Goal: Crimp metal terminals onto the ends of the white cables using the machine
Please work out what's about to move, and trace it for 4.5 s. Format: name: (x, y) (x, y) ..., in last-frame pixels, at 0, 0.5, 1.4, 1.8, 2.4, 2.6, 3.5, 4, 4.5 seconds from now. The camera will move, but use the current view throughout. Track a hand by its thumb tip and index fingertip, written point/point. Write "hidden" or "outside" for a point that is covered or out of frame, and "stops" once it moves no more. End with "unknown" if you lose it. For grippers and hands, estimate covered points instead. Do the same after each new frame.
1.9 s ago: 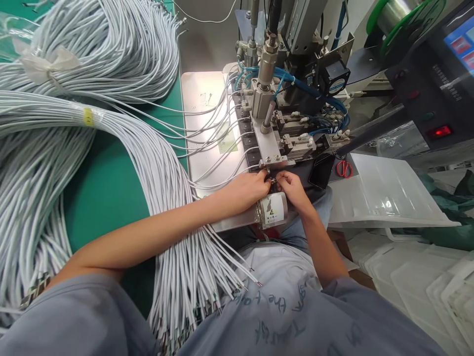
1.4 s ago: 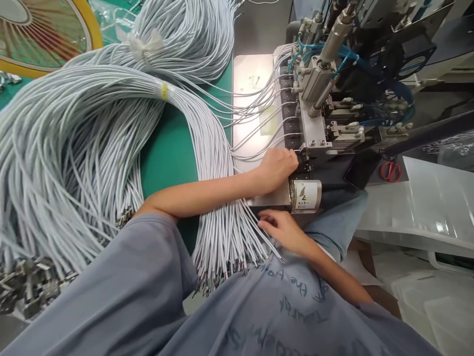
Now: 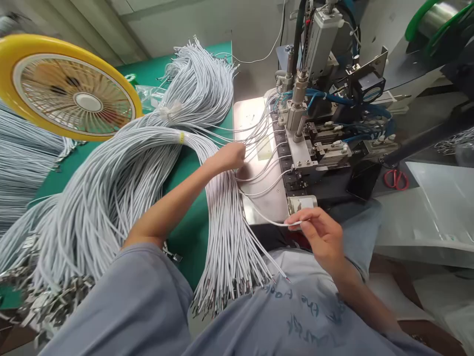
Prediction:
white cable: (285, 225) (291, 221) (307, 193) (307, 192) (308, 190) (308, 190) (300, 183) stops
left hand: (238, 164)/(242, 166) (234, 124)/(237, 122) (303, 192)/(307, 199) (307, 193)/(307, 200) (301, 192)/(302, 198) (306, 192)/(304, 199) (296, 187)/(299, 188) (290, 189)/(301, 187) (292, 188)/(301, 186)
right hand: (301, 222)/(298, 223) (307, 217)/(299, 217) (313, 188)/(310, 191) (312, 186)/(306, 187) (311, 188)/(310, 196) (311, 186)/(307, 189) (308, 181)/(305, 184) stops

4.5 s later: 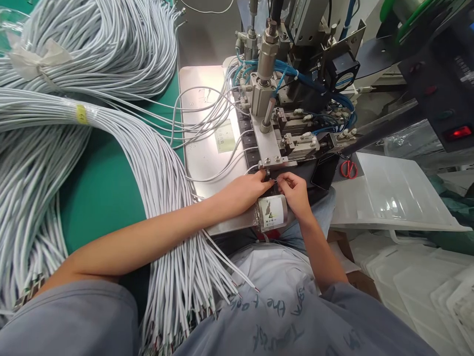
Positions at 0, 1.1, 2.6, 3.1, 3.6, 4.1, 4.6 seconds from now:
white cable: (267, 182) (266, 184) (249, 172) stops
white cable: hidden hidden (284, 207) (285, 205) (285, 201) (281, 199) (273, 184)
left hand: (261, 189)/(270, 185) (250, 191)/(250, 196) (280, 202)/(285, 208) (276, 199)/(284, 204) (272, 200)/(281, 204) (264, 197)/(276, 195) (264, 190)/(265, 193)
right hand: (277, 178)/(277, 182) (278, 176)/(280, 184) (283, 201)/(284, 198) (287, 195)/(283, 202) (287, 196)/(284, 203) (284, 193)/(285, 208) (284, 181)/(278, 185)

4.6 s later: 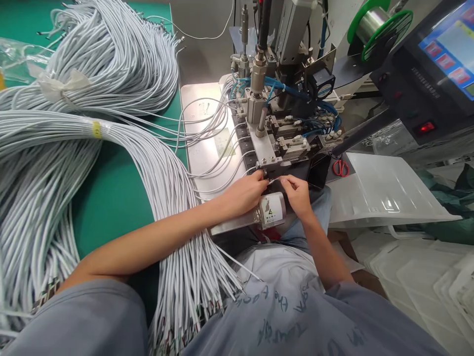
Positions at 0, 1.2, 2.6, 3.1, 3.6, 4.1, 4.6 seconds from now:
white cable: (270, 181) (266, 180) (261, 177) (248, 172) stops
white cable: hidden hidden (224, 239) (204, 217) (259, 236) (283, 189) (279, 191)
left hand: (262, 189)/(264, 192) (262, 189)/(268, 186) (257, 188)/(259, 189) (286, 248)/(283, 249) (290, 218)/(296, 208) (278, 192)/(281, 196) (275, 192)/(282, 196)
right hand: (280, 179)/(275, 184) (272, 177)/(273, 180) (235, 239)/(230, 243) (200, 218)/(199, 221) (250, 211)/(249, 211) (295, 188)/(285, 185) (283, 189)/(277, 190)

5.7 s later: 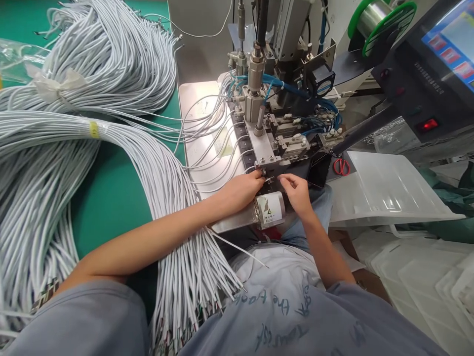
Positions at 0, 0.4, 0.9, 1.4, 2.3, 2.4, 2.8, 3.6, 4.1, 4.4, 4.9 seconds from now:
white cable: (267, 180) (265, 180) (264, 181) (264, 182) (246, 171) stops
white cable: hidden hidden hidden hidden (271, 200) (274, 196) (275, 185) (275, 188) (271, 186) (267, 181) (265, 181)
left hand: (258, 186)/(261, 186) (257, 187)/(265, 184) (257, 189)/(267, 184) (250, 190)/(250, 194) (268, 205)/(260, 208) (268, 200)/(267, 202) (269, 190)/(274, 192) (269, 191)/(273, 195) (268, 191)/(266, 195) (254, 188)/(260, 187) (253, 190)/(268, 181)
right hand: (280, 178)/(275, 180) (272, 176)/(273, 182) (271, 177)/(272, 182) (270, 175)/(275, 183) (272, 207)/(269, 213) (276, 198)/(276, 199) (281, 186)/(276, 185) (280, 186)/(275, 192) (275, 181)/(271, 187) (276, 179)/(273, 180) (273, 179)/(272, 183)

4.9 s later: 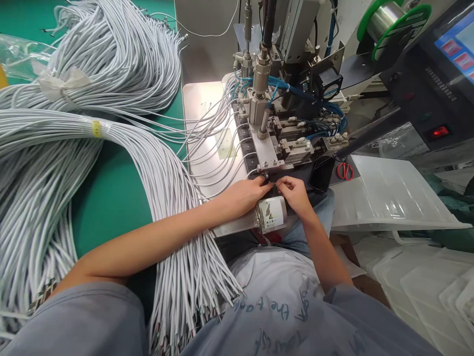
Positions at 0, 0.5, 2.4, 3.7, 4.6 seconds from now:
white cable: (268, 185) (268, 186) (249, 173) stops
white cable: hidden hidden (227, 208) (276, 197) (271, 183)
left hand: (255, 194)/(270, 185) (259, 193)/(269, 184) (288, 221)/(292, 217) (278, 200)/(273, 206) (262, 188)/(263, 193)
right hand: (276, 183)/(275, 187) (275, 183)/(275, 187) (237, 226)/(229, 217) (278, 195)/(275, 198) (282, 182)/(276, 185)

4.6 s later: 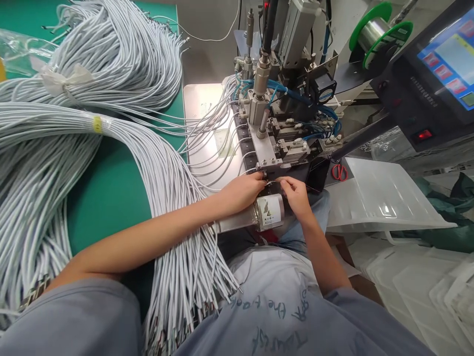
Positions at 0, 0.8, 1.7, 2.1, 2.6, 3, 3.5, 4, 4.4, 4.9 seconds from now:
white cable: (269, 182) (266, 184) (263, 185) (261, 185) (250, 173) stops
white cable: hidden hidden hidden hidden (218, 237) (245, 220) (280, 199) (282, 202) (279, 197) (277, 195)
left hand: (260, 186)/(261, 192) (259, 190)/(266, 188) (249, 195)/(249, 198) (248, 195)/(249, 197) (246, 185)/(248, 187) (287, 228)/(284, 228) (276, 200)/(280, 200) (278, 204)/(286, 208) (275, 198)/(281, 202) (271, 197)/(272, 202)
right hand: (279, 181)/(274, 183) (272, 181)/(272, 185) (278, 178)/(271, 178) (275, 187)/(267, 183) (216, 243)/(222, 232) unknown

